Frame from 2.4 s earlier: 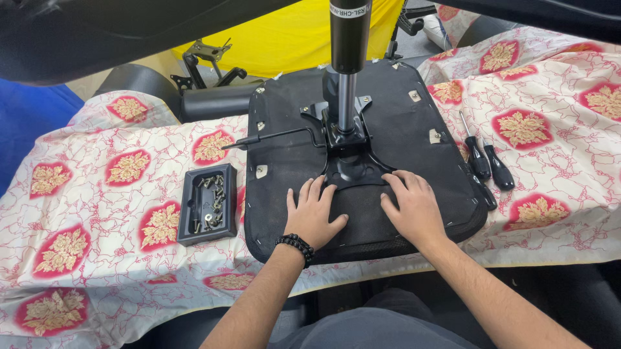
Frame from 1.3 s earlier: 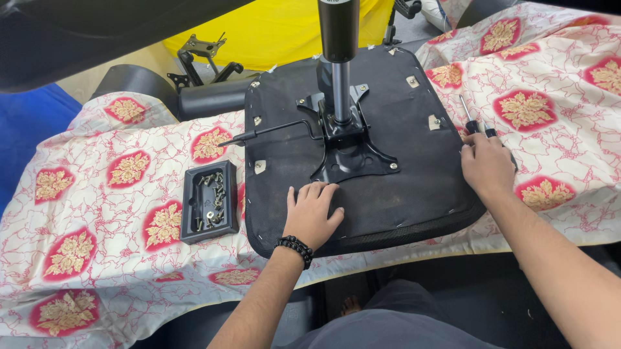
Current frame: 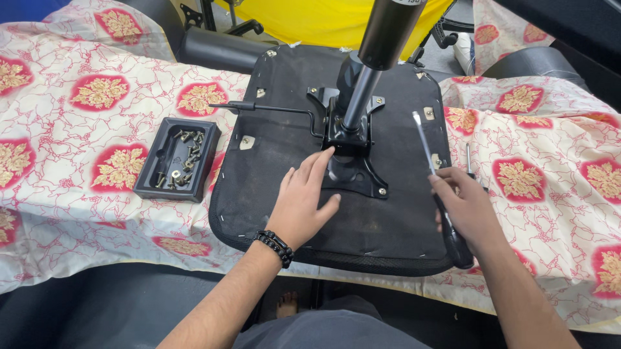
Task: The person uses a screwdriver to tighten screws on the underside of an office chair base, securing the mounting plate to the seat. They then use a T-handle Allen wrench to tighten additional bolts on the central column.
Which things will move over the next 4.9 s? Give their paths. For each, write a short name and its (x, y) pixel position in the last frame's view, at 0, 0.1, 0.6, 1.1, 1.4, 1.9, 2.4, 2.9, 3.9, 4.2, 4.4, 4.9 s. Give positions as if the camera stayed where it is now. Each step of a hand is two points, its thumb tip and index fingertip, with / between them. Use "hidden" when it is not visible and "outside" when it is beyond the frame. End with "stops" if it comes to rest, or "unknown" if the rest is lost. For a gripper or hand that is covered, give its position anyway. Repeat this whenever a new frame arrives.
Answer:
large black-handled screwdriver: (441, 202) (423, 214) (385, 225) (400, 187) (390, 159) (427, 149) (464, 156) (472, 152) (441, 145) (434, 132) (434, 132) (424, 127)
left hand: (336, 197)/(329, 149) (336, 205)/(337, 146) (313, 195)/(309, 185) (311, 216)/(308, 205) (270, 188)/(265, 168) (283, 182)/(278, 156) (361, 189)/(367, 176) (370, 189)/(373, 186) (375, 193)/(374, 188) stops
right hand: (435, 181)/(433, 176) (412, 188)/(409, 172) (367, 186)/(335, 199) (388, 169)/(384, 168) (393, 144)/(393, 142) (429, 126)/(431, 136) (458, 133)/(467, 143) (465, 121)/(477, 136) (418, 125)/(424, 141) (465, 92)/(478, 88) (492, 77)/(470, 96) (489, 66)/(454, 93)

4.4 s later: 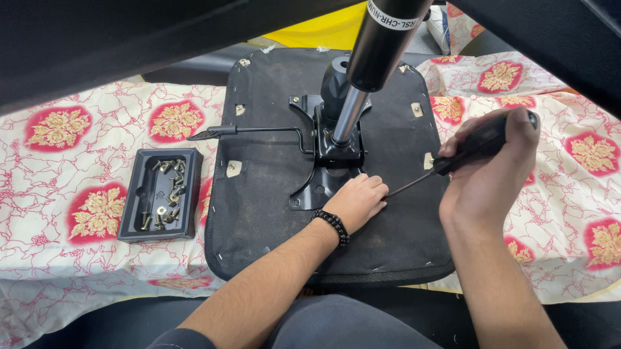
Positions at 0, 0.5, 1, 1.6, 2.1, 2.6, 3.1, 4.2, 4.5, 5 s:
large black-handled screwdriver: (460, 157) (449, 153) (447, 145) (444, 147) (442, 146) (444, 145) (439, 144) (439, 145) (437, 145) (435, 141)
left hand: (385, 204)/(382, 198) (385, 206)/(381, 199) (385, 206)/(383, 198) (383, 208)/(388, 196) (406, 191)/(409, 182) (408, 189)/(413, 180) (412, 185)/(409, 169) (410, 183)/(406, 173) stops
right hand: (526, 107)/(499, 122) (521, 94)/(480, 118) (527, 98)/(485, 98) (506, 94)/(491, 97) (518, 95)/(481, 95) (510, 94)/(475, 90) (484, 94)/(466, 86) (490, 114)/(475, 99) (473, 114)/(469, 104) (458, 121)/(454, 105)

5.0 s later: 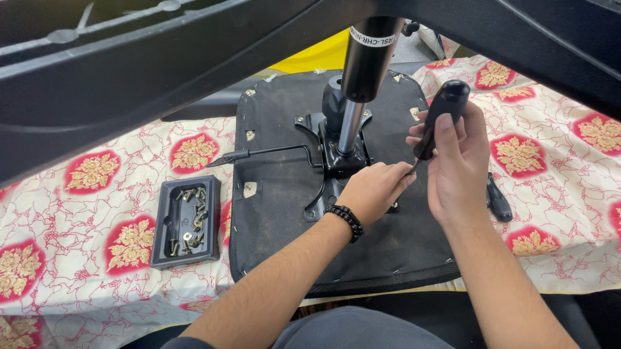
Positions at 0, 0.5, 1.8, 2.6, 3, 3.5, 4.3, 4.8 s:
right hand: (447, 117)/(443, 104) (452, 115)/(448, 105) (462, 117)/(460, 108) (469, 126)/(456, 120) (495, 121)/(444, 123) (489, 117)/(456, 120) (472, 121)/(450, 120) (480, 124)/(444, 114)

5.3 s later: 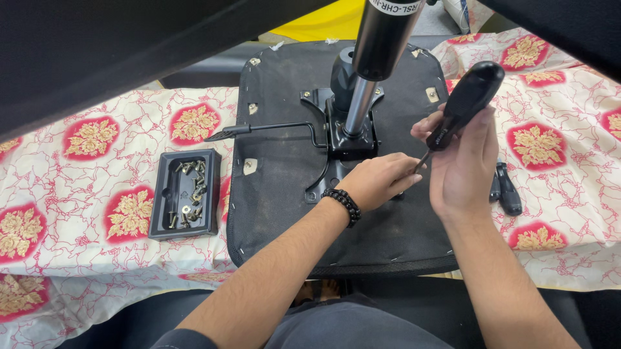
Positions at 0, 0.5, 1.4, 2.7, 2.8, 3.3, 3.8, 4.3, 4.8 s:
large black-handled screwdriver: (447, 129) (442, 131) (446, 130) (455, 131) (454, 129) (455, 131) (456, 130) (461, 126) (461, 121)
left hand: (418, 178)/(416, 167) (419, 176)/(419, 167) (424, 174)/(424, 159) (433, 166)/(427, 159) (433, 165)/(423, 158) (438, 164)/(426, 157) (427, 173)/(416, 166) (392, 193)/(399, 182) (401, 190)/(399, 180)
right hand: (495, 110)/(454, 110) (489, 113)/(448, 109) (489, 109)/(463, 101) (507, 114)/(481, 104) (507, 114)/(470, 104) (511, 102)/(479, 95) (512, 99)/(490, 88) (539, 94)/(493, 93) (546, 81)/(480, 85)

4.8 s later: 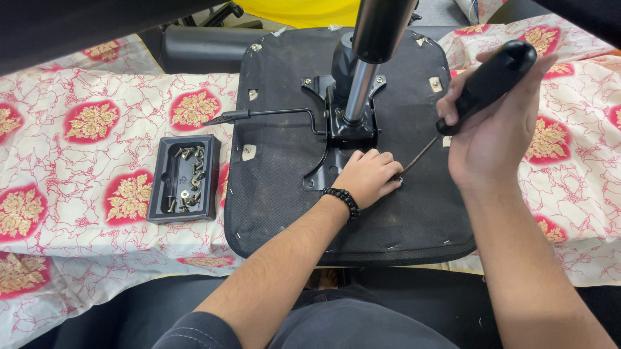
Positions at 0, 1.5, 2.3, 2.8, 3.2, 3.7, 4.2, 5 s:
large black-handled screwdriver: (462, 112) (464, 136) stops
metal mounting screw: (399, 179) hidden (391, 182) (395, 183) (395, 184) hidden hidden (387, 168)
left hand: (400, 184)/(398, 174) (397, 186)/(402, 184) (389, 192)/(381, 181) (357, 184)/(357, 162) (360, 189)/(357, 163) (360, 188)/(357, 163) (360, 189)/(357, 163) (361, 185)/(357, 156)
right hand: (552, 72)/(483, 76) (470, 129)/(474, 119) (396, 178)/(402, 175) (388, 184)/(402, 178) (386, 185)/(405, 180) (387, 182)/(408, 180) (389, 182)/(409, 182) (385, 173)/(389, 166)

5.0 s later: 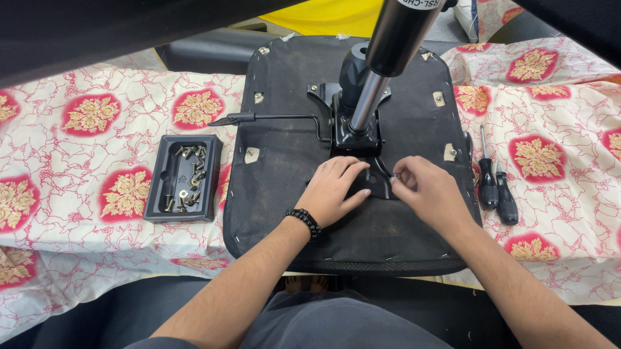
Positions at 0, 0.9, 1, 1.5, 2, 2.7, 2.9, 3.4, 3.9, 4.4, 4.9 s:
large black-handled screwdriver: (469, 149) (469, 149) (469, 149) (469, 149) (469, 149) (469, 149) (469, 149) (469, 149) (492, 160) (398, 131) (336, 122)
metal mounting screw: (396, 176) (195, 163) (176, 161) hidden hidden (328, 164) (328, 165) hidden hidden hidden hidden
left hand: (369, 192)/(367, 163) (182, 159)/(176, 162) (172, 165)/(167, 171) (184, 158)/(177, 162) (327, 150)/(326, 151) (334, 167)/(336, 168) (334, 168)/(336, 169) (335, 170)/(336, 169) (330, 164)/(332, 162) (354, 130)/(359, 136) (307, 147)/(312, 158)
right hand: (394, 181)/(398, 175) (361, 171)/(353, 171) (358, 172)/(350, 172) (423, 164)/(417, 165) (481, 189)/(504, 179) (475, 196)/(486, 172) (478, 184)/(484, 171) (479, 162)/(482, 153) (490, 147)/(493, 152) (421, 113)/(419, 116) (377, 127)/(364, 133)

